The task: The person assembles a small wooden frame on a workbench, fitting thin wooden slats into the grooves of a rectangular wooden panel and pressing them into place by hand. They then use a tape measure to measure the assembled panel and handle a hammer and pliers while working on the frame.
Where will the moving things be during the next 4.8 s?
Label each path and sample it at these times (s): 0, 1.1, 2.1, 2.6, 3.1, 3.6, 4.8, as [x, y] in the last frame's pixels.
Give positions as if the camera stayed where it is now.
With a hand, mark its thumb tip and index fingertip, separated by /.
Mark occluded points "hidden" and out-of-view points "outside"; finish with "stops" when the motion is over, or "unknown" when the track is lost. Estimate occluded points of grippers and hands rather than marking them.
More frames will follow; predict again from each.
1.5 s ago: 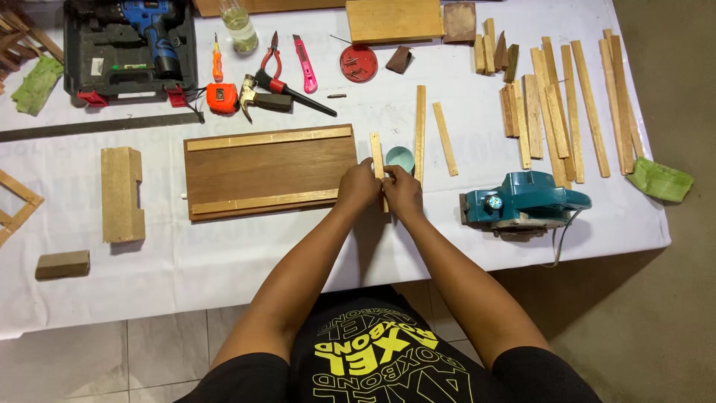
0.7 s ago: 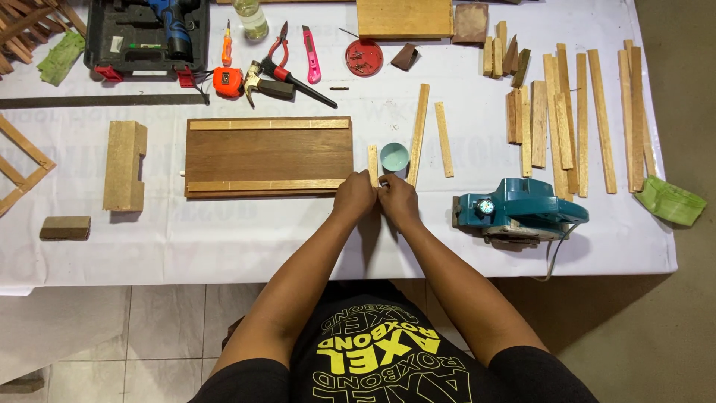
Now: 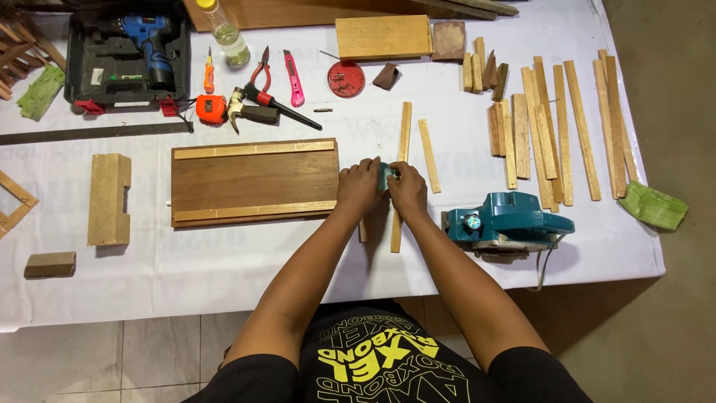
long pale wooden slat: [401, 177] [404, 170] [436, 152] stops
short thin wooden slat: [430, 156] [430, 156] [428, 149] [449, 157] stops
left hand: [382, 194]/[376, 158] [401, 181]/[399, 173] [415, 168]/[414, 151] [357, 178]/[354, 157] [319, 179]/[319, 162] [411, 176]/[409, 156] [570, 140]/[570, 124]
right hand: [390, 177]/[393, 166] [409, 169]/[414, 165] [418, 158]/[421, 150] [361, 163]/[362, 154] [325, 168]/[328, 158] [414, 169]/[418, 158] [581, 149]/[586, 132]

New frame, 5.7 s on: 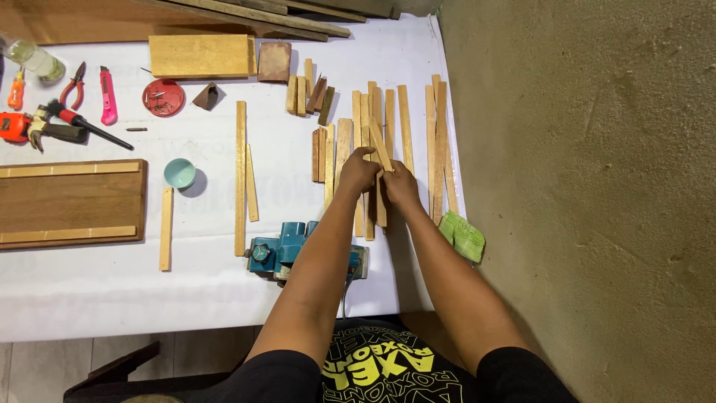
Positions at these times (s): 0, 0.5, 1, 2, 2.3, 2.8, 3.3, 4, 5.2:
flat light wooden slat: [380, 146] [388, 139] [390, 137] hidden hidden [380, 162] [376, 160] [391, 141] [210, 150]
long brown wooden slat: [440, 151] [440, 151] [440, 151] [413, 135] [408, 141] stops
left hand: [379, 166]/[371, 151] [381, 142]/[392, 139] [390, 141]/[386, 135] [417, 161]/[410, 149] [411, 159]/[404, 150] [369, 163]/[369, 160] [378, 159]/[376, 151] [391, 145]/[382, 133] [193, 166]/[204, 155]
right hand: [387, 172]/[388, 161] [395, 157]/[383, 163] [398, 153]/[385, 156] [418, 167]/[428, 155] [413, 166]/[425, 155] [382, 176]/[391, 163] [387, 171]/[392, 160] [399, 156]/[389, 151] [196, 153]/[208, 148]

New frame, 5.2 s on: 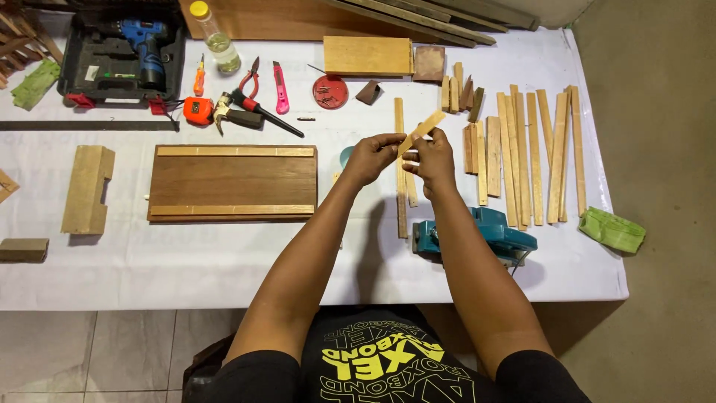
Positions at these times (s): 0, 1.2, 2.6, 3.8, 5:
flat light wooden slat: [420, 133] [228, 131] [108, 149] [131, 175] [131, 184]
left hand: [397, 147]/[404, 138] [178, 137]/[174, 125] [74, 149]/[77, 132] [93, 176]/[94, 158] [20, 236]/[23, 220]
right hand: [414, 134]/[417, 131] [227, 139]/[230, 123] [35, 185]/[47, 159] [67, 202]/[78, 182] [9, 248]/[8, 233]

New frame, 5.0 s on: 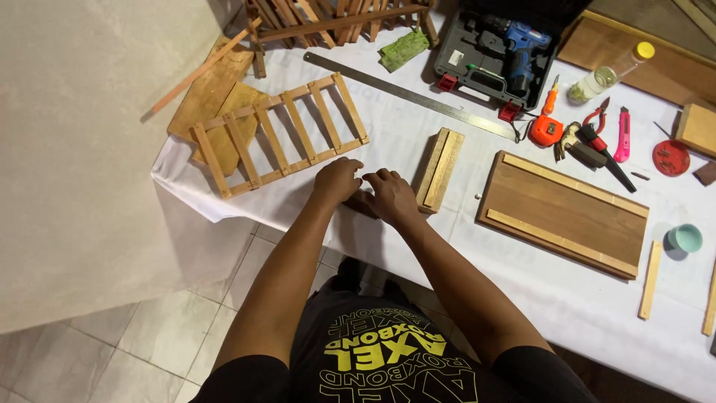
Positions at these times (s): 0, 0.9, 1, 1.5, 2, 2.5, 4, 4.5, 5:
small brown sanding block: [360, 201] [381, 209] [396, 198] [425, 177] [435, 141] [437, 137] [443, 134] [436, 168] [430, 187]
left hand: [358, 182]/[360, 166] [374, 213]/[377, 205] [391, 204]/[394, 193] [412, 187]/[424, 178] [426, 147]/[435, 137] [426, 143]/[434, 134] [435, 139]/[440, 131] [423, 177]/[433, 165] [414, 199]/[428, 185]
right hand: [365, 195]/[366, 179] [389, 224]/[386, 211] [411, 213]/[402, 198] [438, 194]/[431, 180] [443, 158]/[440, 141] [444, 149]/[441, 134] [446, 148]/[448, 134] [439, 186]/[442, 170] [440, 202]/[435, 189]

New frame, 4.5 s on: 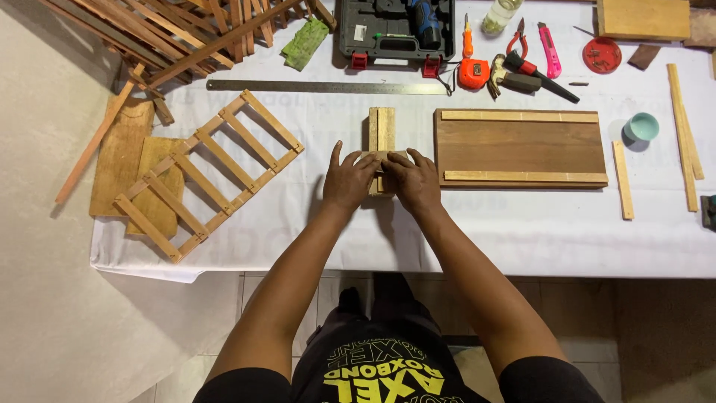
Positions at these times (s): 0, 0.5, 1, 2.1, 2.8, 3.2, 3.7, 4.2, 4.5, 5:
small brown sanding block: [381, 159] [382, 179] [381, 126] [381, 185] [374, 121] [374, 131] [381, 180] [376, 155] [372, 120] [373, 139]
left hand: [372, 174]/[377, 159] [371, 198]/[378, 179] [369, 137]/[374, 123] [367, 203]/[375, 185] [360, 130]/[367, 118] [361, 140]/[369, 129] [366, 198]/[373, 181] [364, 166]/[371, 153] [359, 131]/[366, 116] [359, 150]/[367, 136]
right hand: [389, 176]/[385, 160] [395, 193]/[385, 181] [385, 137]/[381, 123] [394, 201]/[383, 189] [380, 133]/[375, 118] [381, 144]/[375, 130] [393, 197]/[380, 184] [382, 170]/[378, 154] [375, 131]/[373, 116] [377, 154]/[373, 137]

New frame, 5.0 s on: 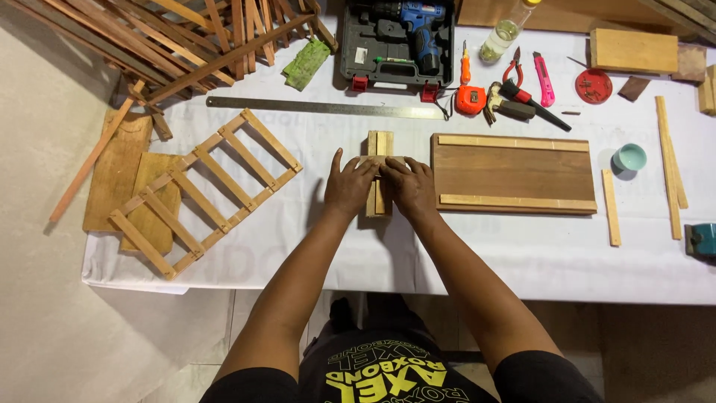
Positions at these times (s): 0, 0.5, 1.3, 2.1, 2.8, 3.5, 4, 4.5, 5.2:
small brown sanding block: [380, 163] [388, 231] [323, 242] [321, 235] [321, 235] [321, 235] [321, 235] [317, 241] [375, 206]
left hand: [368, 176]/[376, 162] [369, 233]/[383, 221] [318, 251]/[321, 236] [381, 186]/[376, 181] [381, 173]/[376, 168] [379, 177]/[375, 170] [336, 206]/[334, 198] [321, 242]/[316, 234] [379, 213]/[372, 198]
right hand: [386, 182]/[383, 165] [402, 239]/[390, 227] [345, 251]/[332, 235] [391, 195]/[385, 174] [386, 181]/[384, 165] [386, 190]/[380, 170] [346, 215]/[336, 200] [330, 250]/[329, 235] [386, 209]/[381, 196]

